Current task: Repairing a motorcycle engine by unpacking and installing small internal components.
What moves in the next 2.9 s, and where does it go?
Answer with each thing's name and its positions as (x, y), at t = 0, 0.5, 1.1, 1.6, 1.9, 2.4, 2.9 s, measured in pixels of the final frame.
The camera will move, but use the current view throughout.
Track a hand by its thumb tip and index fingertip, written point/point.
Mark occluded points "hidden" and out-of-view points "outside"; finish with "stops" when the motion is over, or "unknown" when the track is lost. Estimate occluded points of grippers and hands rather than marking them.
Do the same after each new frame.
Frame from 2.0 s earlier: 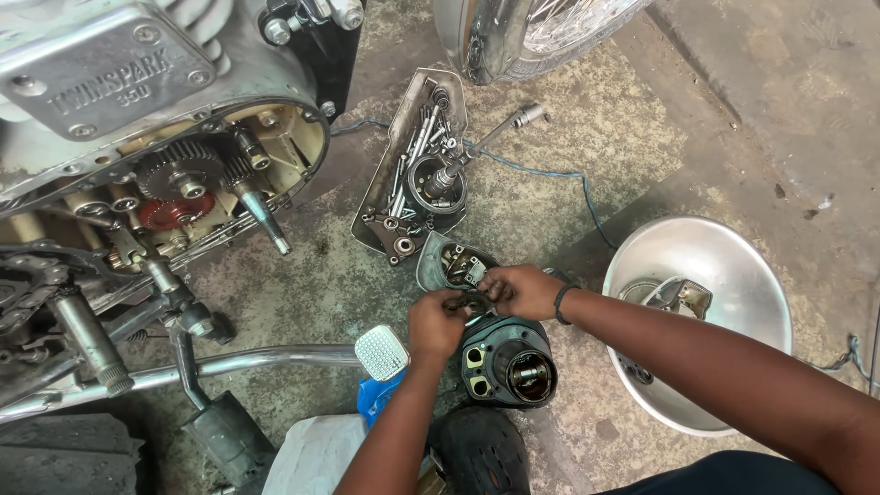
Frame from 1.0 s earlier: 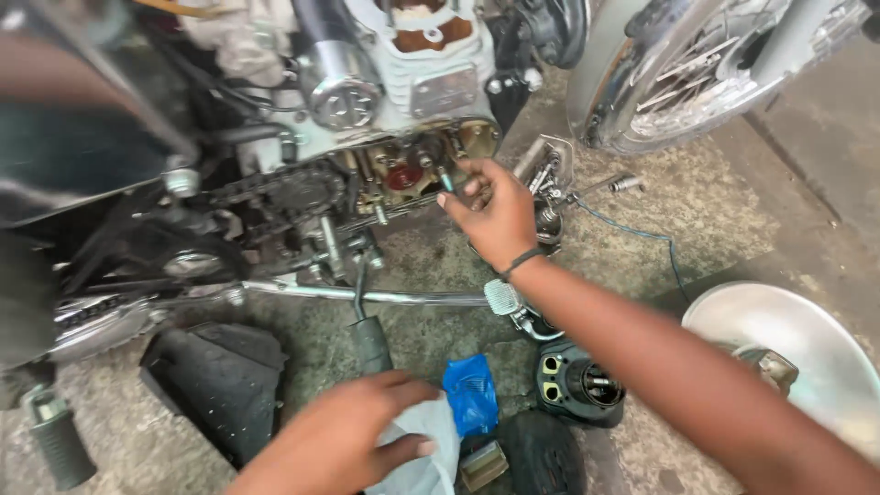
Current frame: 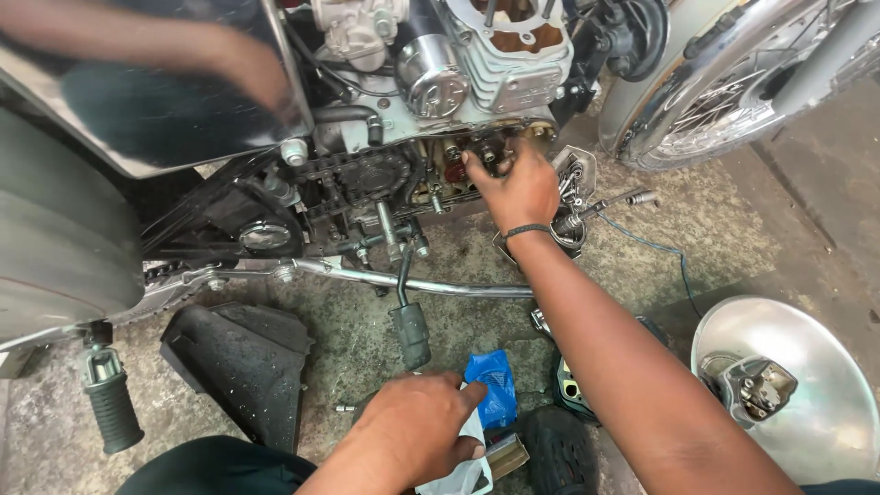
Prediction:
steel cam gear with hub: (487, 150) (493, 152) (494, 153) (496, 155) (496, 157) (500, 163) (507, 197)
left hand: (478, 455)/(471, 404) (473, 456)/(467, 404) (473, 457)/(470, 399) (473, 458)/(469, 401) (474, 458)/(469, 401) (475, 462)/(471, 400) (470, 398)/(457, 348)
right hand: (465, 158)/(507, 151) (472, 160)/(510, 152) (475, 163)/(511, 159) (476, 165)/(512, 160) (477, 167)/(513, 161) (484, 177)/(515, 175) (488, 208)/(525, 193)

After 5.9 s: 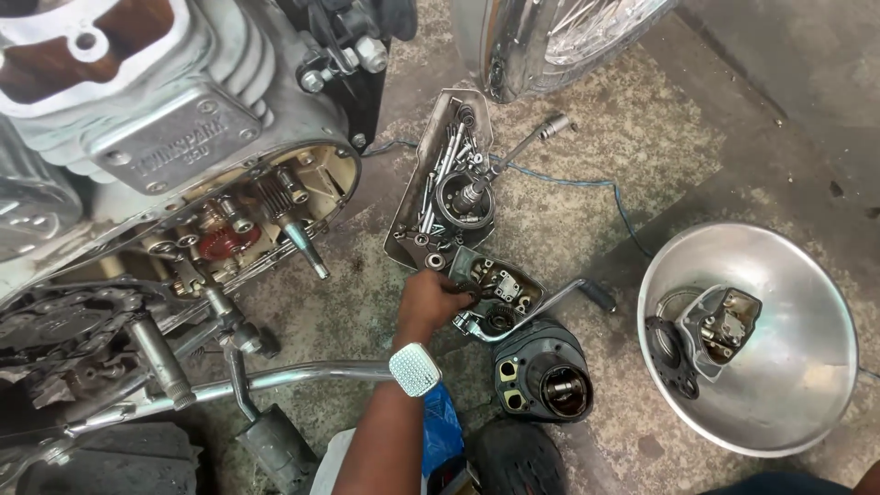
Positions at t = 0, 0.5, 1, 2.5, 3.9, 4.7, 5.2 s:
steel cam gear with hub: (461, 287) (458, 282) (438, 265) stops
left hand: (469, 301)/(453, 290) (458, 285)/(441, 280) (441, 284)/(426, 276) outside/(325, 481) outside/(317, 482) stops

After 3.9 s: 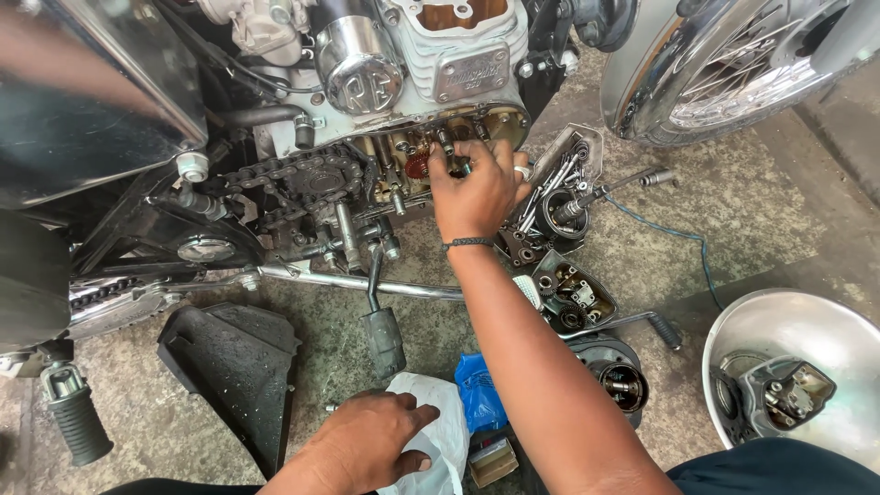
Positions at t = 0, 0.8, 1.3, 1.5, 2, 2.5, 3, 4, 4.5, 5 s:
left hand: (424, 469)/(432, 418) (418, 469)/(427, 419) (418, 469)/(425, 417) (415, 473)/(424, 420) (416, 474)/(427, 422) (397, 450)/(425, 420) (397, 449)/(428, 419) (527, 104)/(501, 75) (365, 393)/(356, 344) (364, 408)/(360, 365)
right hand: (434, 152)/(455, 156) (474, 141)/(495, 138) (472, 143)/(492, 150) (464, 134)/(495, 128) (473, 136)/(488, 132) (477, 135)/(489, 134) (478, 136)/(491, 133) (513, 134)/(496, 129) (470, 135)/(491, 125) (482, 128)/(501, 122)

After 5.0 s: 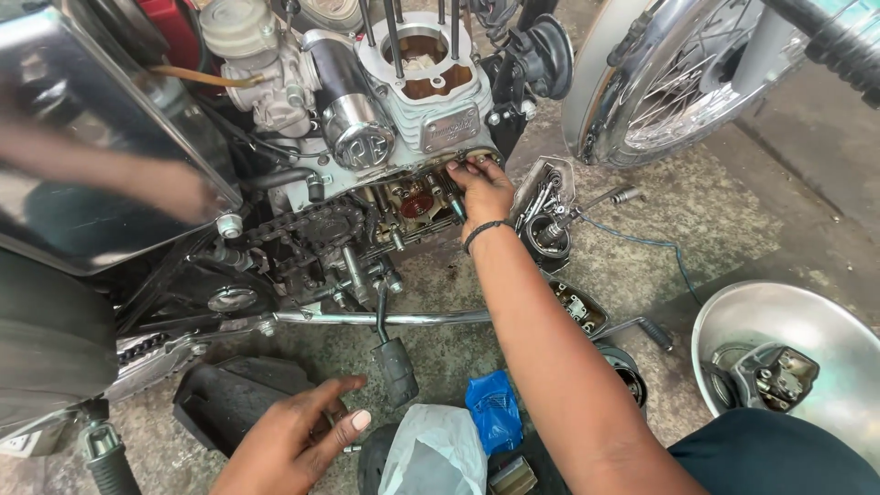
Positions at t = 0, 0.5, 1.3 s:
right hand: (451, 165)/(467, 159) (451, 166)/(466, 161) (485, 163)/(461, 158)

